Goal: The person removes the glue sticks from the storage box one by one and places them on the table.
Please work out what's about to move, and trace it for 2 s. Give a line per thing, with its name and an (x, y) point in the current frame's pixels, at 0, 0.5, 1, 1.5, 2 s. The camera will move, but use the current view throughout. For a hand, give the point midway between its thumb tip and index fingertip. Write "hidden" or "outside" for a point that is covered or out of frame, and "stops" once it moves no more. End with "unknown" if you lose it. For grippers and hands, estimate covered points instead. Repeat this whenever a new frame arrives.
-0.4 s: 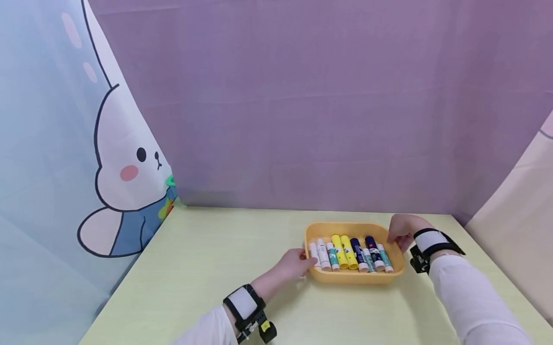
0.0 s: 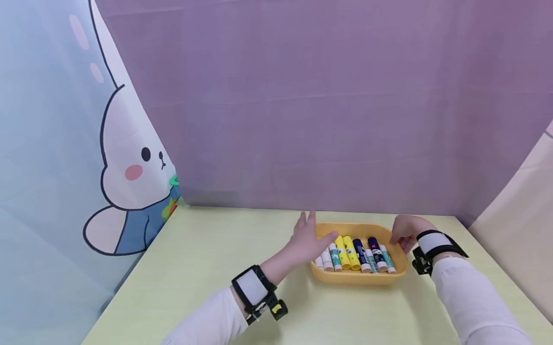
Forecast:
left hand: (324, 221) (356, 233) (339, 246) (325, 247) unknown

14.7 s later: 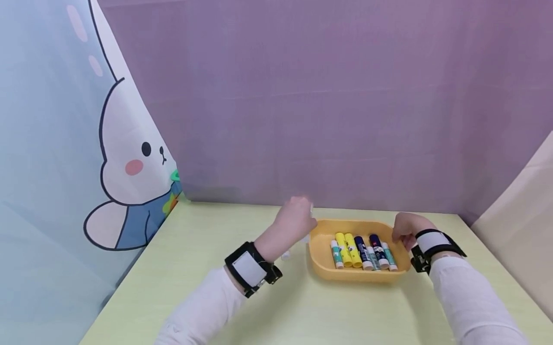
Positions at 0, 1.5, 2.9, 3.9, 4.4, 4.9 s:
white glue stick: (308, 230) (260, 233) (265, 247) (272, 246) stops
left hand: (309, 219) (259, 220) (267, 232) (270, 233) stops

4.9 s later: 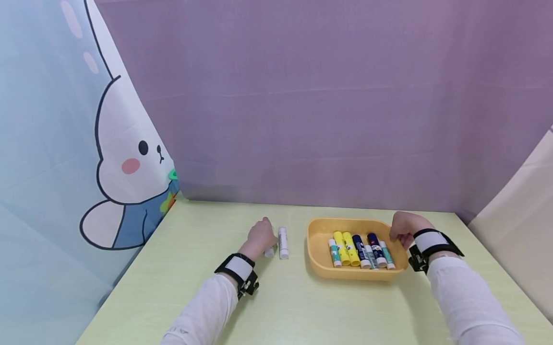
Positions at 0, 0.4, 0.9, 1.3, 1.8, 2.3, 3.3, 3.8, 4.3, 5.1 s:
left hand: (269, 232) (272, 231) (271, 232) (270, 230) (271, 224) (286, 203) (344, 199) (357, 218) (348, 233) (334, 245)

